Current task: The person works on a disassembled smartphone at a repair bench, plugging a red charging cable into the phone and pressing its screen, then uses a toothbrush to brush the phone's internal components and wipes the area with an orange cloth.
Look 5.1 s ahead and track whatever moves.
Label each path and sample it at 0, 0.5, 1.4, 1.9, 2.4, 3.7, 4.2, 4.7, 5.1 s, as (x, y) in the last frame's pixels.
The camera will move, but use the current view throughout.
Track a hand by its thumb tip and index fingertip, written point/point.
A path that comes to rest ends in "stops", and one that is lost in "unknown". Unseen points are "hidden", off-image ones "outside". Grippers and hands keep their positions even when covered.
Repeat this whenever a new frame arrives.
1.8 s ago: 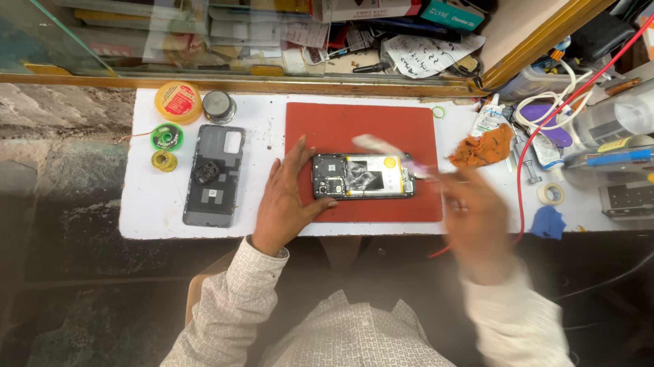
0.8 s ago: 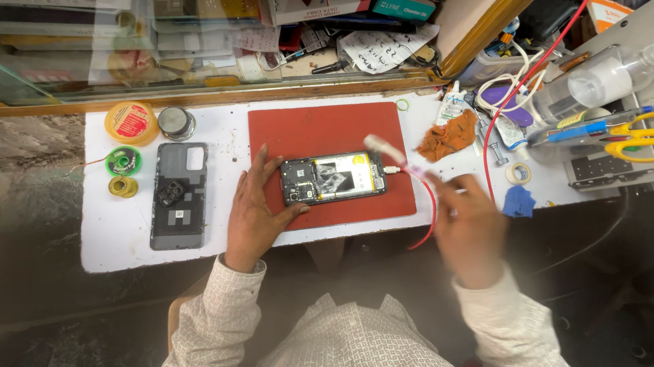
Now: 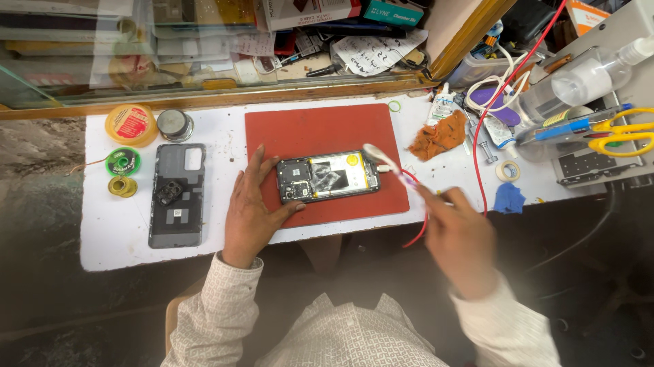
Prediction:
white and purple toothbrush: (406, 178) (398, 201) (439, 207) (445, 205) (450, 207) hidden hidden (447, 174) (442, 198)
left hand: (303, 207)/(259, 145) (301, 207)/(273, 154) (351, 146)/(349, 141) (353, 135)/(347, 135) (353, 149)/(354, 147) (384, 136)/(382, 137) (382, 137)/(382, 134) (377, 144)/(381, 146) (362, 159)/(367, 154)
right hand: (431, 213)/(419, 188) (422, 233)/(413, 210) (452, 239)/(451, 216) (460, 237)/(459, 216) (463, 237)/(462, 217) unknown

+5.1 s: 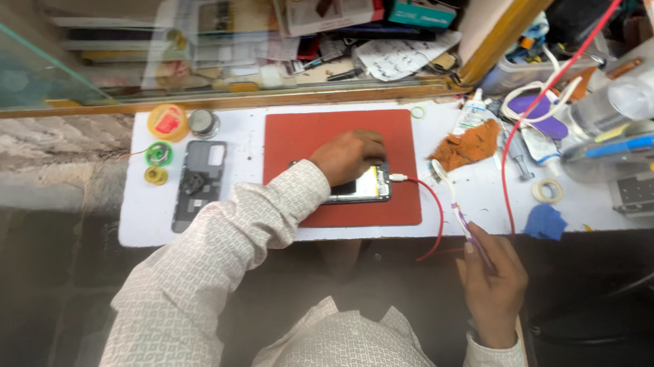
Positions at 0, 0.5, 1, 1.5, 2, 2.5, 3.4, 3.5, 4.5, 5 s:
white and purple toothbrush: (458, 211) (462, 217) (471, 217) (474, 218) (468, 217) (473, 219) stops
left hand: (378, 163)/(384, 159) (371, 166)/(382, 161) (367, 174)/(381, 172) (379, 156)/(380, 152) (385, 157)/(381, 155) (370, 153)/(373, 155) (378, 154)/(374, 149) (378, 154)/(375, 148) (378, 151)/(381, 144) (364, 139)/(362, 138)
right hand: (469, 248)/(471, 225) (470, 253)/(475, 231) (477, 254)/(482, 231) (484, 254)/(489, 233) (478, 255)/(482, 233) (485, 257)/(489, 235) stops

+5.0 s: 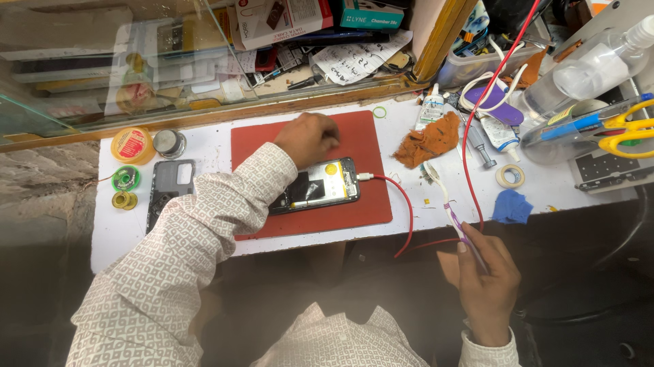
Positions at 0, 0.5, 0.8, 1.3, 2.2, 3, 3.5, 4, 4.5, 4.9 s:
white and purple toothbrush: (450, 209) (449, 209) (450, 209) (452, 210) (371, 183) (427, 180) (436, 182) (444, 181) (450, 183) (450, 186)
left hand: (335, 143)/(334, 142) (344, 159)/(344, 155) (345, 157)/(343, 152) (336, 153)/(336, 150) (273, 200)/(265, 174) (295, 164)/(295, 159) (286, 165)/(284, 161) (285, 168)/(282, 162) (281, 168)/(280, 164) (329, 158)/(327, 153)
right hand: (464, 245)/(465, 224) (466, 245)/(466, 224) (465, 243)/(466, 222) (466, 245)/(466, 225) (397, 201)/(386, 183) (446, 203)/(443, 186) (455, 209)/(452, 191) (464, 210)/(463, 192) (468, 211)/(469, 193) (469, 215)/(470, 197)

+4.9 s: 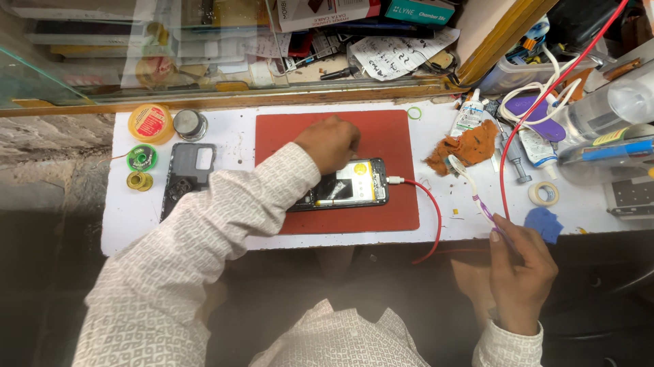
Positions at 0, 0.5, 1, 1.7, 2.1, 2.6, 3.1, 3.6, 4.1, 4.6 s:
white and purple toothbrush: (478, 201) (475, 203) (469, 199) (466, 201) (472, 202) (472, 203) (464, 204) (459, 203) stops
left hand: (351, 156)/(349, 149) (350, 156)/(349, 147) (320, 157)/(317, 148) (335, 156)/(331, 149) (311, 157)/(308, 151) (282, 161)/(278, 158) (280, 175)/(276, 180) (284, 187)/(280, 191) (290, 205)/(281, 205) (291, 205)/(281, 204)
right hand: (495, 234)/(498, 216) (493, 237)/(495, 220) (486, 234)/(488, 216) (485, 235)/(486, 217) (489, 235)/(491, 217) (488, 236)/(489, 217) (481, 236)/(482, 217) (478, 235)/(478, 219) stops

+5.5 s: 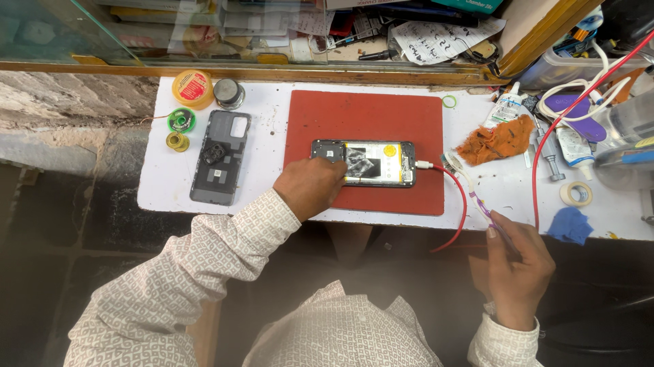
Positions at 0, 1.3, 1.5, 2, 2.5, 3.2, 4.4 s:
white and purple toothbrush: (476, 199) (488, 210) (492, 214) (492, 215) (492, 216) (449, 193) (435, 157)
left hand: (342, 181)/(333, 180) (389, 183)/(388, 182) (394, 186)/(396, 183) (395, 180)/(398, 172) (401, 171)/(400, 163) (338, 167)/(320, 126) (332, 195)/(306, 120)
right hand: (492, 232)/(496, 214) (502, 244)/(506, 226) (506, 247)/(509, 229) (505, 249)/(509, 230) (505, 250)/(509, 231) (461, 227)/(464, 206) (459, 196)/(448, 168)

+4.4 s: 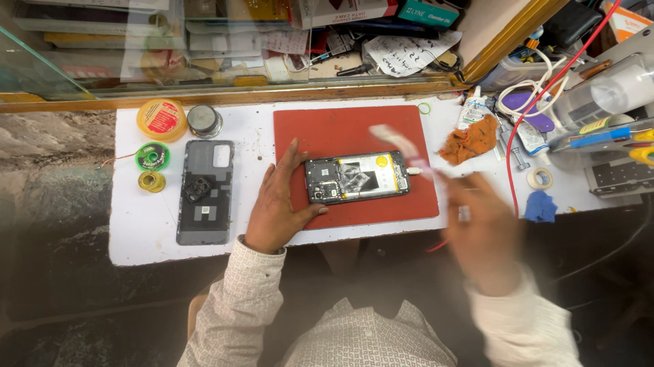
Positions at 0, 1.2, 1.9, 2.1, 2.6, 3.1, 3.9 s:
white and purple toothbrush: (423, 166) (433, 202) (465, 177) (447, 182) (342, 207) (384, 228) (449, 223)
left hand: (324, 213)/(291, 141) (323, 210)/(293, 141) (318, 209)/(298, 144) (314, 209)/(298, 145) (291, 198)/(293, 145) stops
right hand: (450, 200)/(438, 175) (440, 225)/(437, 201) (480, 210)/(474, 187) (466, 205)/(457, 185) (365, 241)/(353, 215) (410, 260)/(397, 238) (464, 254)/(461, 230)

